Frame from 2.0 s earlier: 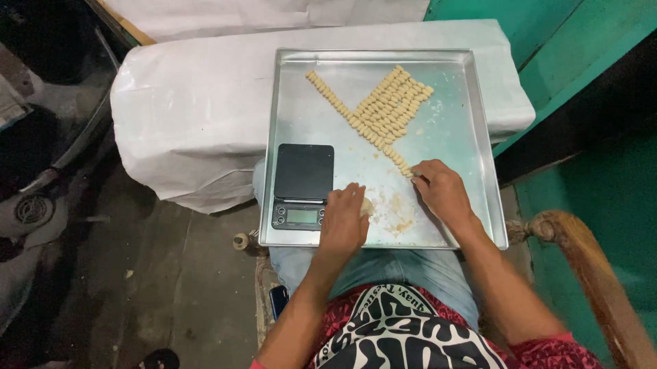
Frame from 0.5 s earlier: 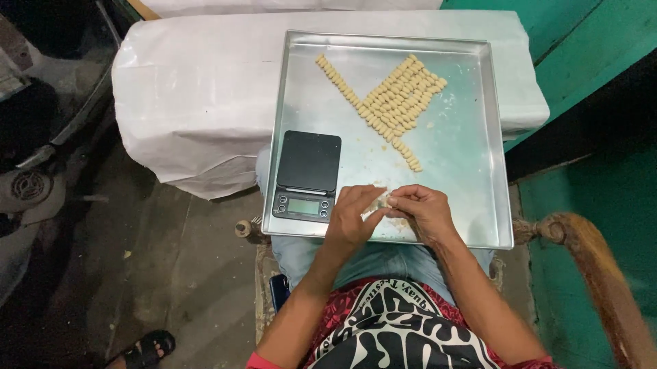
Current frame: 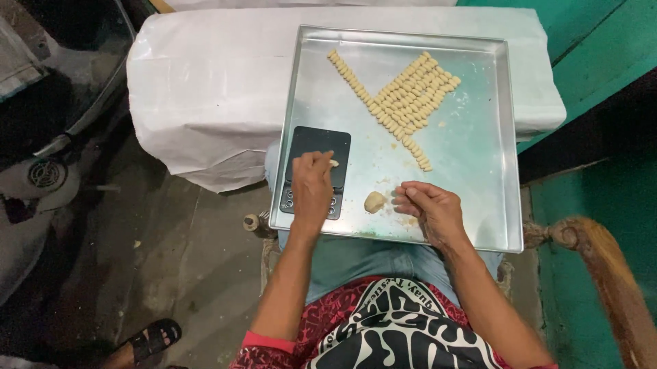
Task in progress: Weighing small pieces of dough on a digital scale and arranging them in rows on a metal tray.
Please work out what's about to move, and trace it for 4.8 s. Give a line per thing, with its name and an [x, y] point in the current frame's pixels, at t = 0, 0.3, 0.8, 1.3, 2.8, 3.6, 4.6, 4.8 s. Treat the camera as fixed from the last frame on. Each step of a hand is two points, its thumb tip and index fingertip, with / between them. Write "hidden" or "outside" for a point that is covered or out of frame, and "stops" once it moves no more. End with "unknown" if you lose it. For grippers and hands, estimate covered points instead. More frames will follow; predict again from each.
small dough piece: [334, 163] [330, 164] [398, 196] [395, 198] [416, 192] [423, 192] [448, 177] [444, 174]
left hand: [327, 164]/[332, 154] [333, 169]/[330, 156] [392, 200]/[394, 192] [386, 198]/[390, 192] [368, 190]/[372, 181] [370, 191]/[373, 181] stops
right hand: [409, 191]/[404, 184] [410, 190]/[406, 183] [396, 202]/[397, 191] [398, 202]/[400, 193] [424, 190]/[418, 184] [427, 192]/[429, 183] [443, 182]/[447, 170] [441, 181]/[445, 164]

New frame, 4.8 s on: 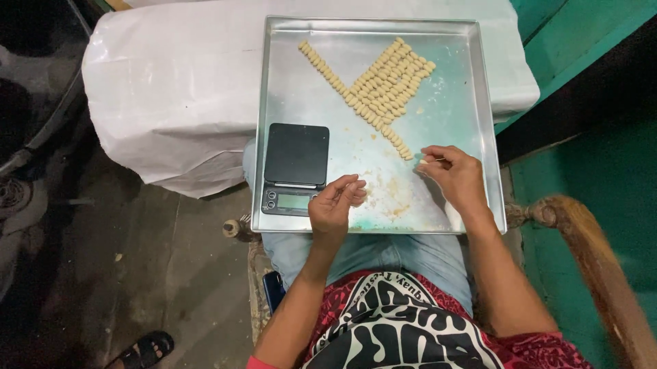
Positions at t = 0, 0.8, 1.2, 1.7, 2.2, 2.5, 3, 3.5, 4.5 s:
large lump of dough: [361, 195] [361, 195] [360, 194] [364, 197] [370, 195] [381, 205] [380, 206] [362, 196] hidden
small dough piece: hidden hidden hidden hidden hidden hidden [323, 165] [316, 162] [370, 188]
left hand: [354, 186]/[356, 177] [343, 184]/[346, 172] [346, 183]/[345, 178] [363, 200]/[365, 187] [360, 197]/[363, 191] [358, 199]/[362, 180] [316, 168]/[322, 159] [316, 164]/[314, 157] [373, 193]/[368, 182]
right hand: [421, 168]/[424, 151] [413, 166]/[412, 159] [361, 203]/[360, 185] [360, 201]/[361, 190] [373, 195]/[373, 190] [380, 190]/[380, 182] [381, 187]/[385, 177] [362, 208]/[361, 184] [375, 192]/[372, 184]

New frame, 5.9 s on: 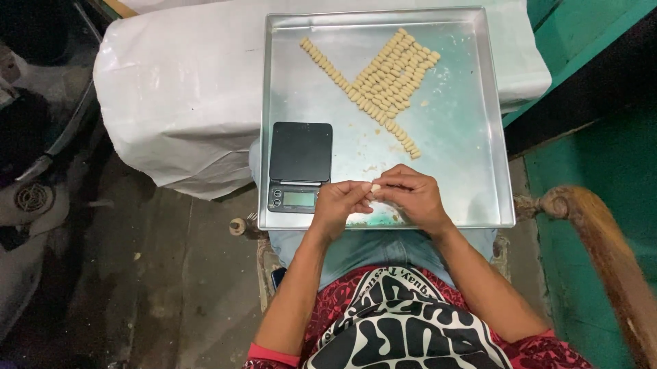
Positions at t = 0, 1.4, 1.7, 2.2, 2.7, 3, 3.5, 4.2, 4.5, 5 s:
blue smartphone: [278, 278] [278, 278] [278, 278] [278, 278] [278, 278] [278, 278] [287, 297] [270, 298] [223, 294] [249, 277]
small dough piece: [376, 189] [398, 167] stops
left hand: [370, 185]/[372, 187] [358, 184]/[369, 191] [358, 183]/[369, 192] [358, 184]/[367, 196] [335, 208]/[334, 211] [267, 279]/[258, 287] [288, 295]/[267, 315] [272, 292]/[265, 280] [221, 276]/[212, 268] [260, 273]/[234, 278]
right hand: [377, 193]/[377, 180] [401, 169]/[394, 161] [397, 172]/[394, 159] [404, 169]/[395, 157] [413, 165]/[403, 159] [411, 165]/[401, 162] stops

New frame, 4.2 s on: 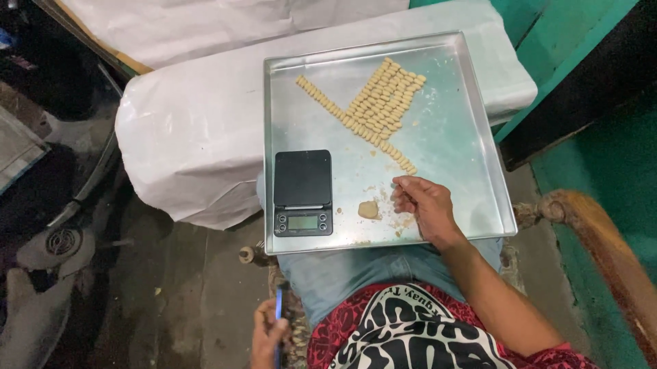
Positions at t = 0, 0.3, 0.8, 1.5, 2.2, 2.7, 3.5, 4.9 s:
blue smartphone: [278, 320] [234, 318] [259, 301] [263, 306] [262, 306] [262, 306] [250, 333] [287, 315]
small dough piece: [398, 183] [398, 183] [397, 183] hidden hidden hidden hidden [416, 188]
left hand: [284, 316]/[277, 304] [233, 302]/[225, 295] [271, 298]/[248, 304] [275, 306]/[260, 315] [279, 305]/[262, 316] [278, 305]/[250, 308] [259, 326]/[267, 324] [374, 221]/[369, 223]
right hand: [403, 181]/[395, 181] [403, 182]/[395, 181] [402, 181]/[394, 181] [396, 184]/[395, 181] [396, 181]/[392, 181] [397, 182]/[393, 182] [401, 182]/[394, 184] [416, 189]/[416, 182]

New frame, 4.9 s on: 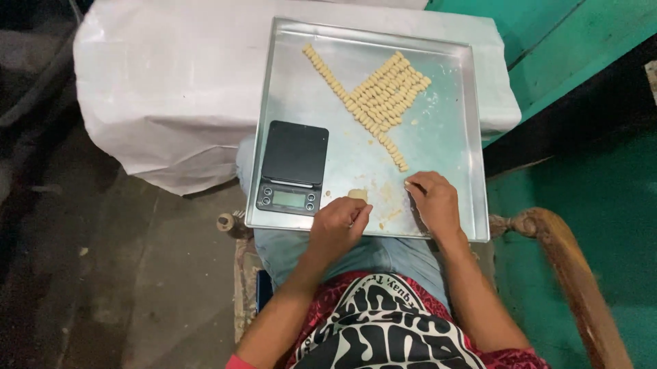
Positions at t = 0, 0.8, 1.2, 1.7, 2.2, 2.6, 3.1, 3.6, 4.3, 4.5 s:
large lump of dough: [357, 196] [356, 199] [359, 201] [360, 206] [367, 204] [360, 203] stops
small dough piece: hidden hidden hidden hidden hidden [319, 163] [323, 165] [360, 193] [362, 198] [364, 200]
left hand: [370, 208]/[365, 209] [364, 207]/[350, 183] [362, 213]/[358, 192] [363, 215]/[366, 198] [372, 209]/[375, 194] [317, 165]/[319, 158] [324, 164]/[324, 160] [359, 198]/[357, 189] [364, 202]/[359, 191] [363, 201]/[362, 195]
right hand: [408, 184]/[408, 178] [405, 184]/[404, 180] [368, 201]/[368, 192] [361, 214]/[368, 204] [370, 201]/[371, 192] [378, 192]/[374, 187] [369, 189]/[366, 181] [362, 202]/[363, 190] stops

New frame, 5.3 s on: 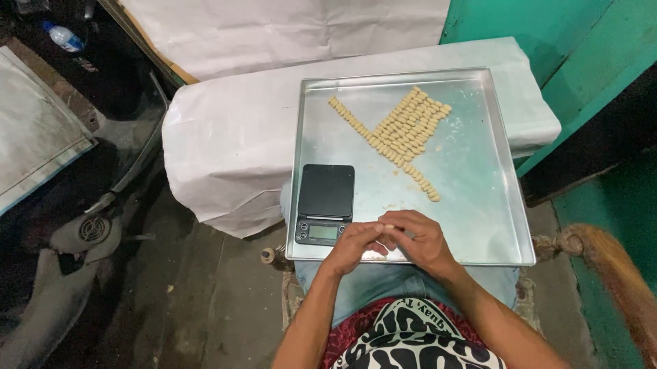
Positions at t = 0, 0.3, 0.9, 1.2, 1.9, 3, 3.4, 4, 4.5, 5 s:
small dough piece: [389, 227] [399, 216] [409, 211] [411, 209] [454, 200] [436, 201] stops
small dough piece: hidden hidden hidden hidden hidden hidden hidden hidden [360, 206] [340, 186]
left hand: [384, 225]/[397, 230] [378, 220]/[388, 216] [376, 220]/[384, 215] [375, 220]/[383, 215] [375, 222]/[383, 215] [387, 237]/[385, 216] [395, 229]/[396, 213] [396, 235]/[387, 211] [358, 211]/[361, 203] [340, 189]/[335, 181]
right hand: [386, 229]/[380, 219] [402, 214]/[402, 208] [409, 212]/[408, 205] [414, 209]/[413, 203] [450, 204]/[455, 195] [400, 228]/[395, 214] [399, 227]/[397, 217] [406, 219]/[401, 211] stops

